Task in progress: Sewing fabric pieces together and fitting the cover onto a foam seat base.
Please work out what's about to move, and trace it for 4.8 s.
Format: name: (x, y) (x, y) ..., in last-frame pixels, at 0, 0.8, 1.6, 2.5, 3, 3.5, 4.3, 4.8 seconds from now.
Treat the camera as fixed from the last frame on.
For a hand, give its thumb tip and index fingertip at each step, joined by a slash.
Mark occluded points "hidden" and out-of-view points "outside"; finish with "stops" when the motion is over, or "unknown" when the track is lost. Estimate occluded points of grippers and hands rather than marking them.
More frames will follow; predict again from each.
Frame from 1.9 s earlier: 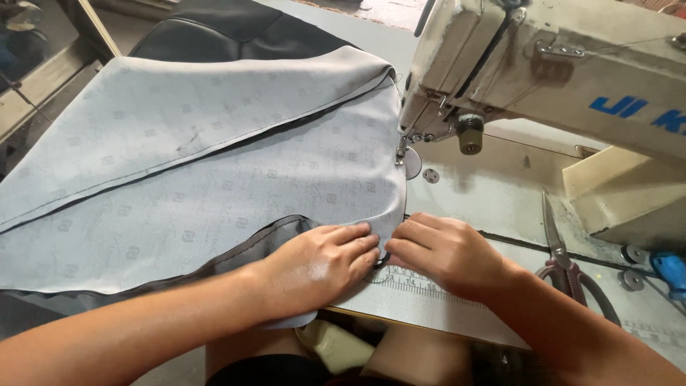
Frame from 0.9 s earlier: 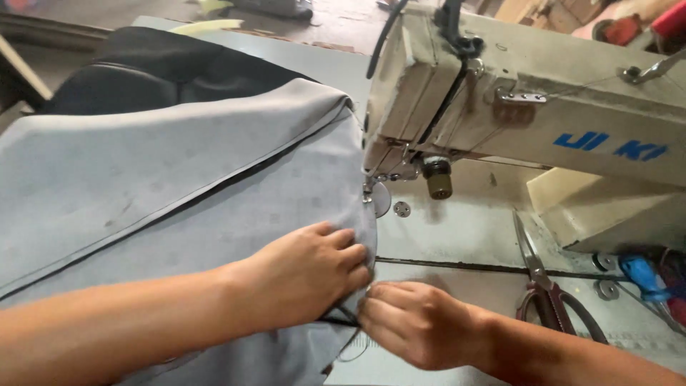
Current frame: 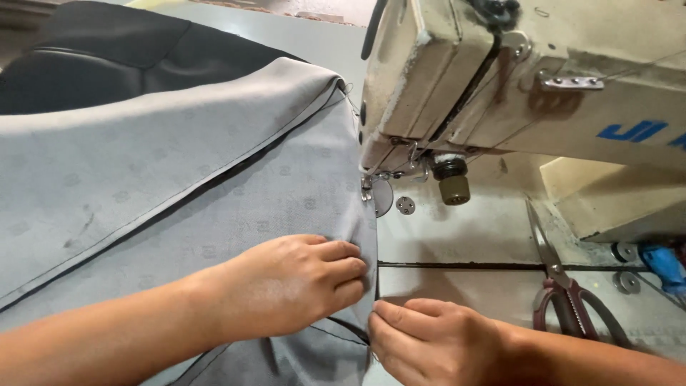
grey and black fabric seat cover: (193, 182) (203, 166) (179, 155) (176, 162) (161, 170) (182, 141) (161, 157) (176, 147)
left hand: (353, 292)/(342, 295) (343, 275)/(339, 273) (355, 230)/(350, 230) (374, 213)/(351, 219) (329, 217)/(342, 202) (362, 228)/(366, 219) (338, 217)/(350, 204) (352, 225)/(348, 232)
right hand: (375, 343)/(383, 339) (368, 304)/(366, 296) (377, 245)/(372, 244) (362, 307)/(383, 301) (316, 359)/(314, 292) (312, 345)/(306, 296) (358, 231)/(364, 233) (397, 239)/(389, 244)

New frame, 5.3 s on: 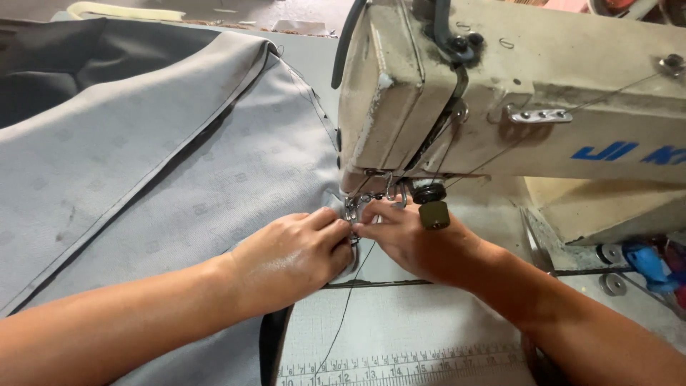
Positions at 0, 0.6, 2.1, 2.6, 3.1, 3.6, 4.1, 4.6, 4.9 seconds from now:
grey and black fabric seat cover: (166, 172) (169, 170) (88, 277) (45, 334) (37, 315) (24, 348) (47, 363) (82, 327) (95, 311)
left hand: (344, 249)/(332, 254) (333, 243)/(327, 254) (329, 239)/(337, 236) (346, 260)/(347, 250) (327, 242)/(320, 234) (325, 257)/(345, 244) (336, 272)/(339, 257) (349, 273)/(349, 271) (339, 270)/(343, 273)
right hand: (372, 228)/(363, 237) (382, 223)/(359, 230) (355, 355)/(349, 313) outside outside outside outside outside outside/(352, 377)

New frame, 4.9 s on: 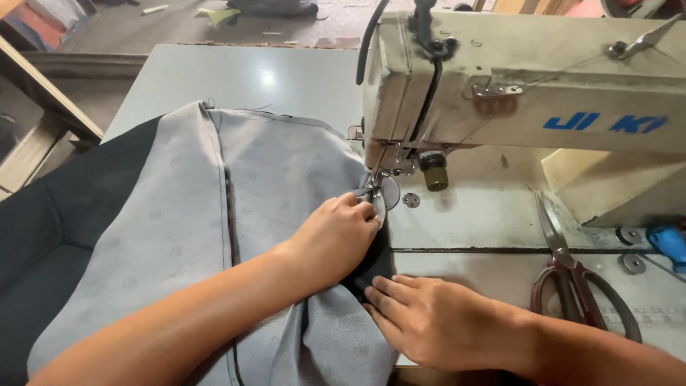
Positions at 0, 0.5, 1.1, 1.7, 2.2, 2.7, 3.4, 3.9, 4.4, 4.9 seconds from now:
grey and black fabric seat cover: (188, 241) (193, 218) (191, 244) (180, 257) (189, 229) (200, 201) (210, 193) (190, 248) (188, 230) (200, 199)
left hand: (362, 232)/(366, 236) (368, 214)/(369, 215) (366, 256)/(379, 214) (362, 239)/(356, 230) (368, 252)/(365, 257) (378, 242)/(370, 231) (396, 221)/(357, 233) (354, 321)/(352, 285) (369, 282)/(367, 247) (361, 257)/(378, 222)
right hand: (387, 324)/(369, 307) (387, 285)/(369, 270) outside outside/(362, 382) (368, 347)/(382, 354) (368, 300)/(379, 307) (388, 314)/(400, 321) outside/(287, 361) (365, 371)/(372, 366) (376, 322)/(367, 311)

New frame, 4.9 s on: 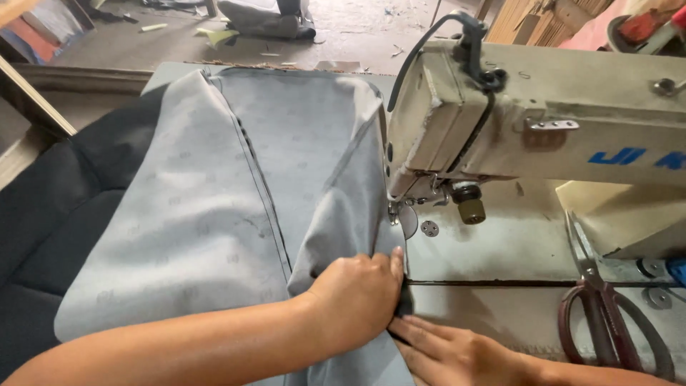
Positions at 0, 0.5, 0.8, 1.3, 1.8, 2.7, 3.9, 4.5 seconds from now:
grey and black fabric seat cover: (214, 225) (243, 199) (241, 204) (226, 257) (226, 234) (241, 206) (195, 285) (207, 233)
left hand: (384, 288)/(399, 250) (394, 265)/(386, 271) (400, 279)/(388, 257) (372, 315)/(363, 313) (405, 298)/(404, 273) (401, 284)/(377, 263) (381, 312)/(382, 302) (399, 284)/(379, 281)
right hand: (411, 364)/(397, 350) (413, 315)/(376, 290) (418, 307)/(391, 279) (422, 377)/(393, 351) (420, 351)/(407, 340) (401, 310)/(398, 307) outside outside/(381, 375)

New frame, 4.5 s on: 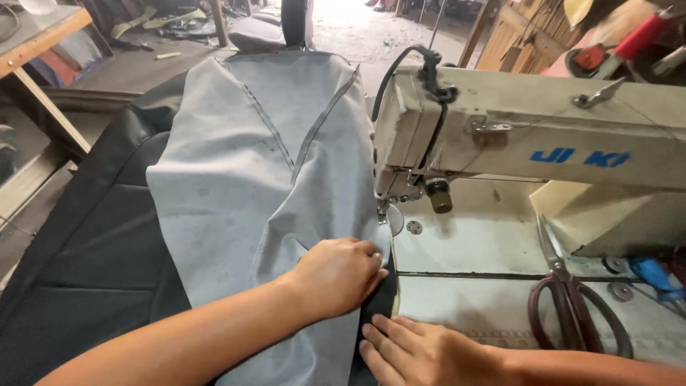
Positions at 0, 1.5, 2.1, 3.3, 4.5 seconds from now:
grey and black fabric seat cover: (220, 220) (202, 262) (212, 229) (243, 213) (226, 207)
left hand: (386, 272)/(369, 271) (381, 311)/(369, 272) (382, 280)/(383, 277) (377, 292)/(378, 275) (378, 260)/(380, 241)
right hand: (380, 370)/(368, 346) (387, 366)/(371, 344) (389, 331)/(368, 314) (395, 336)/(381, 312) (399, 281)/(379, 266)

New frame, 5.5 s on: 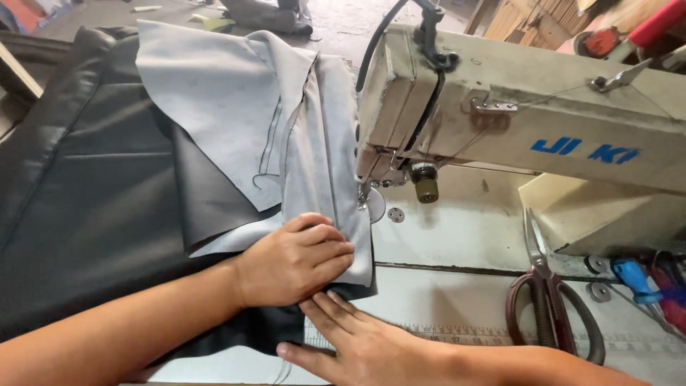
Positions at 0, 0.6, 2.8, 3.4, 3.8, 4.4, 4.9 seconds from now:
grey and black fabric seat cover: (198, 172) (205, 145) (119, 212) (100, 248) (97, 258) (133, 263) (32, 338)
large scissors with maroon handles: (542, 277) (542, 277) (542, 277) (543, 281) (356, 365) (465, 372) (494, 353)
left hand: (343, 267)/(352, 258) (338, 232)/(354, 227) (255, 365)/(217, 349) (264, 345)/(238, 344) (270, 347)/(244, 348) outside (234, 344)/(217, 283)
right hand: (319, 352)/(283, 347) (330, 375)/(294, 343) (559, 283)/(569, 283) (545, 310)/(545, 274) (375, 350)/outside outside/(444, 379) (488, 381)/(495, 355)

